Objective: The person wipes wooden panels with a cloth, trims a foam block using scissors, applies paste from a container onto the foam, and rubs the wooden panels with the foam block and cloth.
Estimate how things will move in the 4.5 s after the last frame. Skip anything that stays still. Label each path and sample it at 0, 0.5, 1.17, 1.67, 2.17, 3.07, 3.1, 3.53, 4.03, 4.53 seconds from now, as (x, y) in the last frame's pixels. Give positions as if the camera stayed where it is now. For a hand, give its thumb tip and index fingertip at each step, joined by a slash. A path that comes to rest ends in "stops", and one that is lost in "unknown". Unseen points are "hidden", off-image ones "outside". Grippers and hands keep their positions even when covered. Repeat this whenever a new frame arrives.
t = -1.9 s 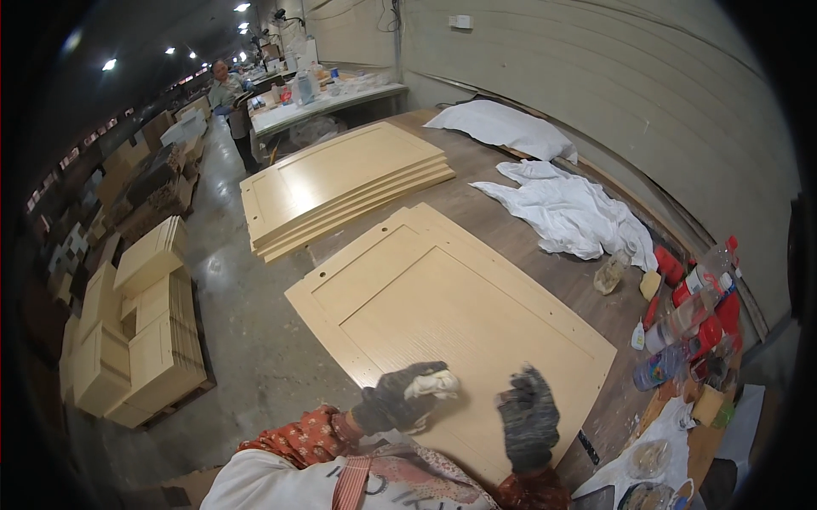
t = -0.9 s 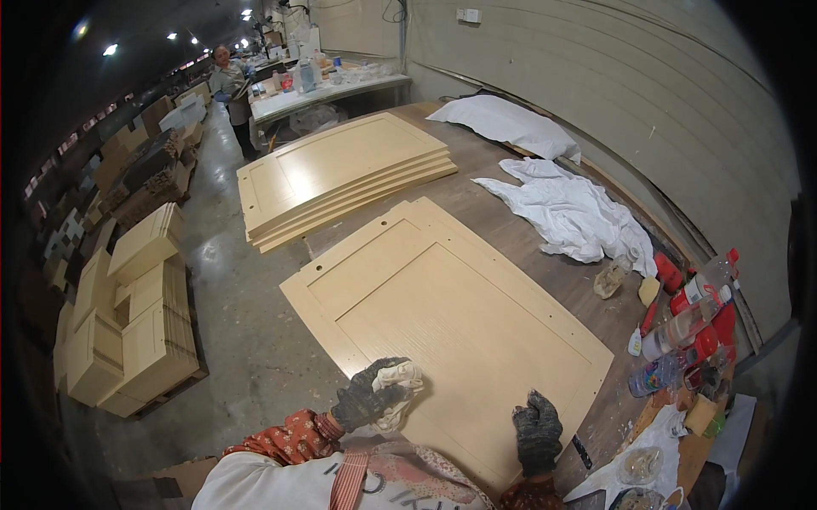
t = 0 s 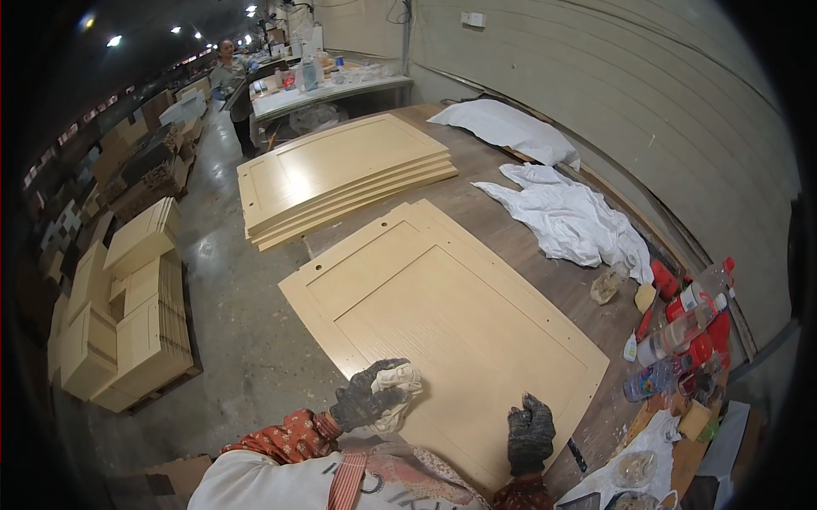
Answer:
right hand: (513, 411)/(527, 399) (513, 411)/(527, 399) (517, 412)/(527, 401) (517, 412)/(527, 401) (516, 411)/(527, 400) (517, 409)/(528, 399) (517, 410)/(528, 399) (511, 413)/(524, 403) (590, 411)/(604, 403) (659, 392)/(666, 377)

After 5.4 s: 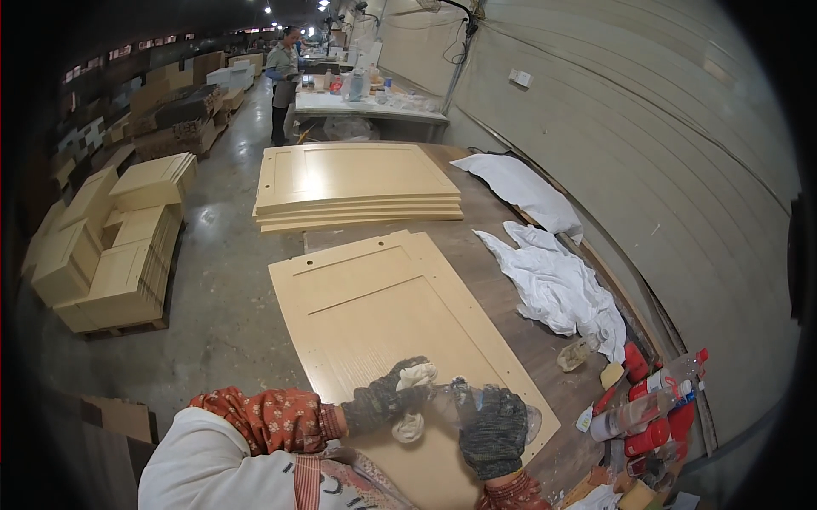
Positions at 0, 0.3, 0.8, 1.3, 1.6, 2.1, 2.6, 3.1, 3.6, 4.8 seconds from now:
crumpled off-white wiping cloth: (412, 398) (423, 396) (415, 388) (322, 372) (331, 376) (292, 268) (290, 269) (280, 260) (291, 272) (199, 410)
clear plastic bottle with purple-blue label: (492, 411) (501, 409) (551, 356) (572, 364) (564, 369) (564, 369) (564, 369) (564, 369) (564, 369) hidden
cream wooden cabinet door panel: (398, 351) (398, 351) (398, 351) (398, 351) (398, 351) (408, 364) (401, 353) (415, 358) (395, 334) (358, 221)
left hand: (426, 393)/(430, 379) (423, 377)/(436, 360) (417, 345)/(433, 344) (332, 385)/(324, 351) (331, 393)/(336, 366) (294, 272)/(294, 261) (291, 268)/(286, 257) (279, 253)/(276, 251) (293, 253)/(294, 256) (208, 404)/(204, 402)
right hand: (470, 417)/(465, 385) (472, 415)/(463, 379) (549, 349)/(566, 334) (571, 358)/(585, 353) (568, 401)/(586, 399) (542, 443)/(572, 438) (541, 442)/(569, 438) (533, 434)/(566, 442) (532, 435)/(563, 441) (477, 390)/(508, 380)

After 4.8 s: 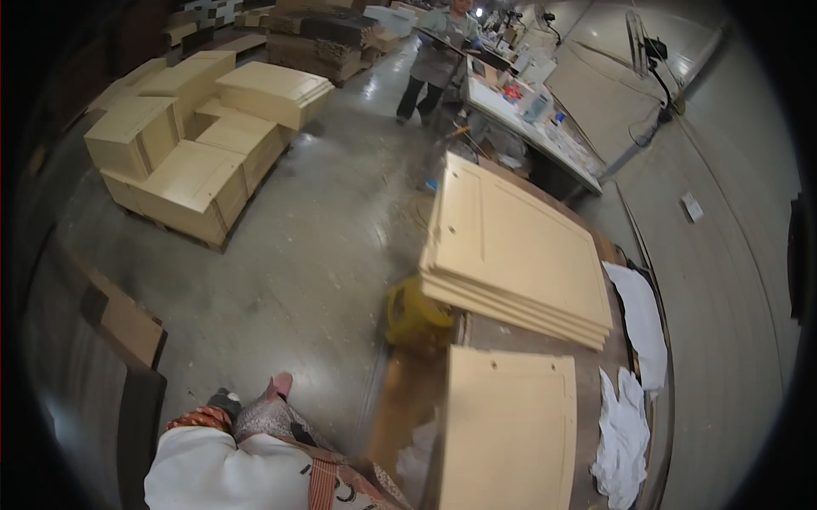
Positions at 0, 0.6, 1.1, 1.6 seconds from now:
crumpled off-white wiping cloth: (232, 397) (210, 334) (236, 276) hidden
left hand: (247, 397)/(241, 389) (217, 337)/(215, 337) (248, 278)/(243, 276) (248, 240)/(244, 240)
right hand: outside (451, 262)/(470, 238) (461, 145)/(469, 133) (443, 116)/(445, 107)

